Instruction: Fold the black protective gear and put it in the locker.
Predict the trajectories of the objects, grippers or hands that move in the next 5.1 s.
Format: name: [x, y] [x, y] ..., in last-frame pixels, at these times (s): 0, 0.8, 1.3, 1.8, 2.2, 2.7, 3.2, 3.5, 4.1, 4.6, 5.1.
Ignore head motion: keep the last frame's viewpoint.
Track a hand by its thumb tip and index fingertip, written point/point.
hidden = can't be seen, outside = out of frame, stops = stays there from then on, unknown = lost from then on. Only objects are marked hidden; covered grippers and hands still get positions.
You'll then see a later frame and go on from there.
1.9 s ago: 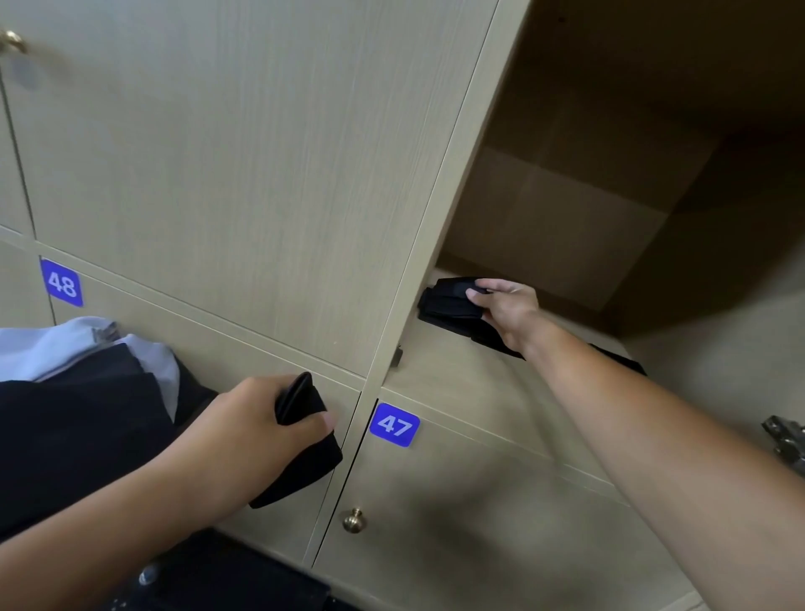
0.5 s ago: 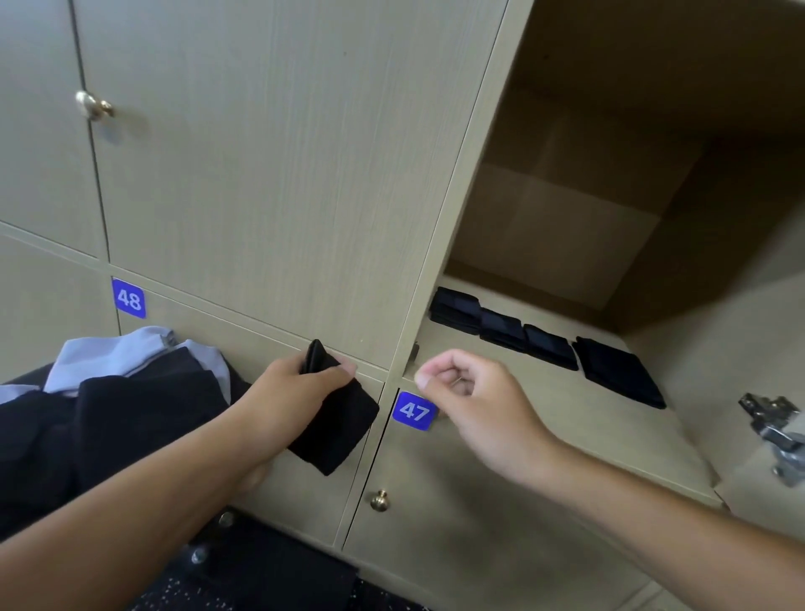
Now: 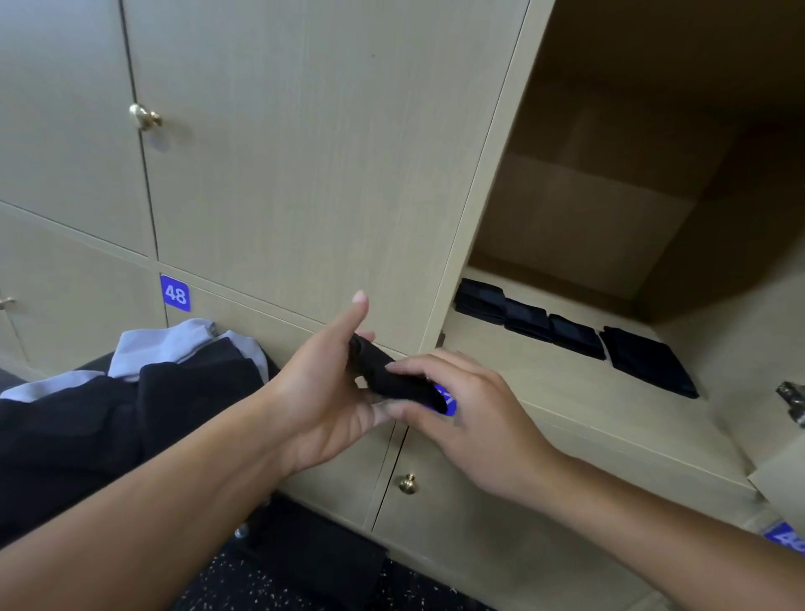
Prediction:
black wrist wrap with velcro patch: [396, 380] [417, 373] [467, 370] [554, 328] [539, 303] [531, 308] stops
black elastic support sleeve: [197, 397] [197, 397] [197, 397] [197, 397] [197, 397] [197, 397] [197, 397] [197, 397] [197, 397] [218, 402] [306, 359]
left hand: [367, 296]/[393, 344] [391, 365]/[393, 354] [408, 383]/[403, 384] [426, 399]/[419, 403] [411, 407]/[400, 410] [406, 407]/[395, 412] [406, 406]/[395, 410] [405, 405]/[393, 407] [304, 377]/[292, 366] [227, 401]/[214, 371] [292, 322]/[271, 331]
right hand: [389, 402]/[387, 367] [449, 368]/[458, 342] [495, 376]/[481, 350] [572, 333]/[566, 311] [559, 308]/[551, 290] [546, 313]/[549, 302] [551, 306]/[550, 308] [514, 332]/[510, 336] [444, 372]/[444, 369] [420, 398]/[420, 389] [409, 387]/[409, 382]

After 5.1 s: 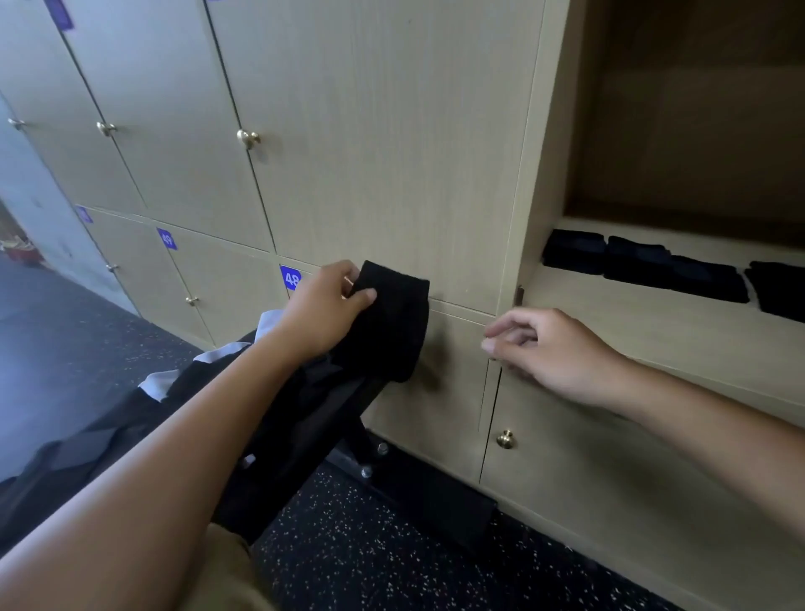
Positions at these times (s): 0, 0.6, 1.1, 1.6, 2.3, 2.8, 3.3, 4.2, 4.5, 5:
black elastic support sleeve: [386, 321] [465, 306] [492, 305] [479, 332] [498, 342] [484, 336] [502, 331] [571, 330] [579, 332] [585, 332]
left hand: [372, 290]/[355, 299] [428, 274]/[441, 269] [426, 270]/[436, 306] [458, 302]/[478, 308] [468, 303]/[477, 314] [470, 296]/[471, 305] [467, 269]/[511, 299] [524, 305]/[538, 315] [520, 301]/[543, 322] [526, 294]/[549, 334]
right hand: [480, 340]/[482, 336] [520, 271]/[472, 299] [490, 306]/[487, 309] [487, 298]/[483, 280] [527, 295]/[529, 302] [497, 316]/[511, 322] [507, 279]/[496, 316] [611, 312]/[619, 280] [614, 294]/[619, 282] [633, 286]/[644, 294]

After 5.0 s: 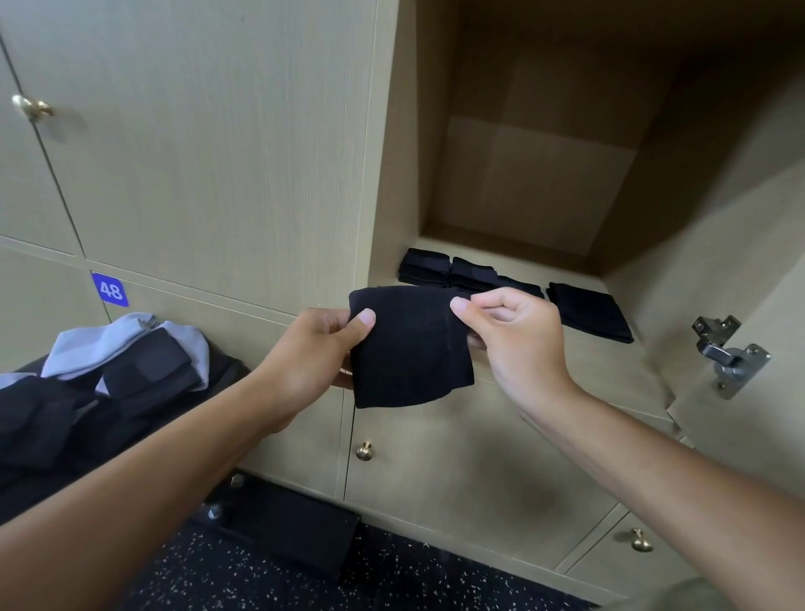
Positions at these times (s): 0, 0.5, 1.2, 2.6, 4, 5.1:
black elastic support sleeve: [410, 345] [388, 341] [421, 355] [592, 280] [589, 308] [589, 308]
left hand: [367, 309]/[387, 347] [352, 300]/[372, 305] [395, 379]/[396, 303] [403, 416]/[410, 393] [337, 384]/[336, 371] [171, 418]/[142, 355]
right hand: [457, 302]/[465, 310] [421, 331]/[443, 309] [446, 363]/[434, 320] [619, 279]/[600, 258] [476, 306]/[475, 301] [305, 402]/[308, 381]

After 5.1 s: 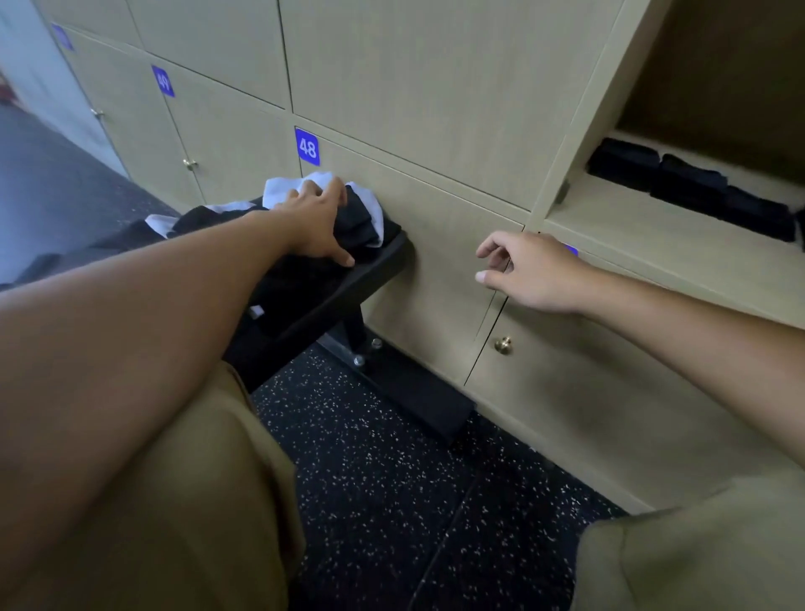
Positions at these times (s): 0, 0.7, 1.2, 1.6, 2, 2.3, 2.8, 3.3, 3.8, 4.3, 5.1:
black wrist wrap with velcro patch: [352, 220] [353, 183] [405, 206] [430, 230] [448, 250] [466, 255] [494, 256] [542, 233] [633, 225] [732, 229] outside
black wrist wrap with velcro patch: hidden hidden [261, 254] [263, 244] [267, 233] [265, 229] [252, 193] [293, 123] [477, 166] [604, 189] [639, 204]
black wrist wrap with velcro patch: hidden hidden hidden hidden hidden hidden [275, 227] [317, 183] [464, 232] [573, 258] [603, 272]
left hand: [354, 264]/[336, 204] [338, 173]/[337, 174] [377, 222]/[377, 207] [291, 287]/[276, 233] [277, 256]/[261, 223] [272, 250]/[245, 208] [250, 210]/[235, 195] [299, 146]/[277, 130] [459, 197]/[440, 184] [571, 223]/[558, 207] [609, 237]/[593, 223]
right hand: [476, 273]/[479, 256] [440, 220]/[441, 225] [424, 204]/[422, 195] [445, 227]/[442, 219] [462, 240]/[454, 231] [477, 245]/[471, 238] [504, 244]/[499, 239] [551, 223]/[541, 217] [633, 219]/[628, 217] [704, 234]/[763, 213] outside

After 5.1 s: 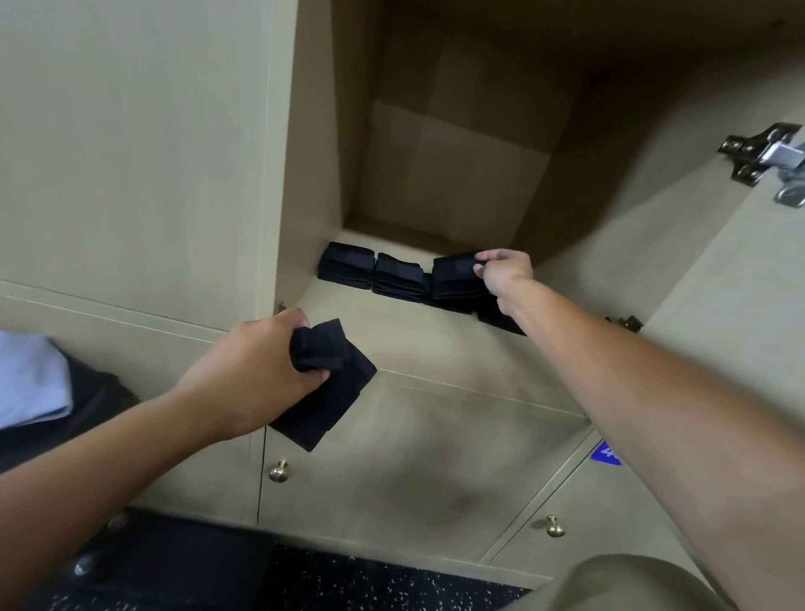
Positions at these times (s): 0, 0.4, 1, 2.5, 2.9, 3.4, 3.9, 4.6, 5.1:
black wrist wrap with velcro patch: [459, 277] [449, 277] [441, 283] stops
black wrist wrap with velcro patch: [321, 346] [319, 346] [308, 335] [323, 322] [365, 298] [352, 244] [346, 249] stops
black wrist wrap with velcro patch: [327, 398] [325, 398] [320, 390] [260, 337] [272, 343] [286, 327] [282, 320] [278, 318] [290, 342]
left hand: [325, 361]/[306, 352] [327, 362]/[308, 351] [323, 352]/[298, 347] [304, 316]/[299, 321] [305, 320]/[281, 335] [310, 335]/[280, 343] [306, 331]/[277, 339] [308, 332]/[272, 333] [329, 362]/[296, 314]
right hand: [478, 269]/[472, 257] [465, 272]/[466, 265] [457, 269]/[454, 273] [343, 317]/[350, 296] [387, 291]/[380, 276] [381, 244]/[365, 230] [371, 247]/[362, 238] [384, 253]/[376, 245] [312, 308]/[308, 331]

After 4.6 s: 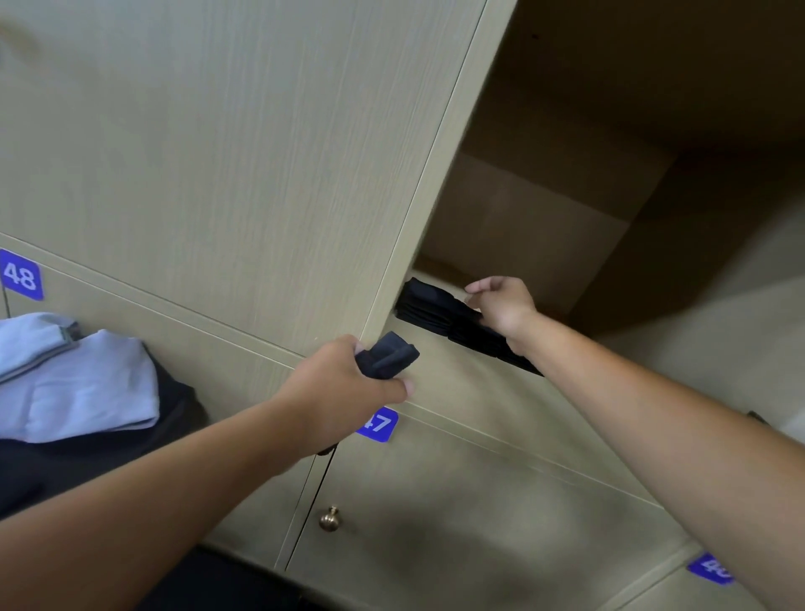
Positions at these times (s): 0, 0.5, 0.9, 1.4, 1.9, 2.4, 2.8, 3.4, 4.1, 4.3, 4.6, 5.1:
black wrist wrap with velcro patch: [384, 360] [403, 390] [404, 419] [421, 413] [417, 428] [436, 392] [446, 417] [476, 355] [482, 310] [484, 315] [478, 315] [476, 317]
left hand: [414, 381]/[375, 375] [464, 425]/[405, 359] [400, 391]/[405, 400] [423, 378]/[428, 410] [456, 383]/[419, 373] [408, 381]/[389, 358] [436, 397]/[424, 409] [423, 390]/[396, 404] [377, 406]/[365, 410] [363, 403]/[354, 409] [345, 408]/[340, 415] [345, 413]/[336, 413]
right hand: [470, 302]/[464, 293] [434, 358]/[416, 380] [447, 413]/[435, 391] [439, 418]/[448, 367] [438, 424]/[433, 377] [455, 398]/[456, 368] [456, 385]/[464, 357] [494, 362]/[489, 343] [499, 311]/[499, 297] [501, 314]/[501, 302] [491, 316]/[494, 306] [492, 317]/[492, 314]

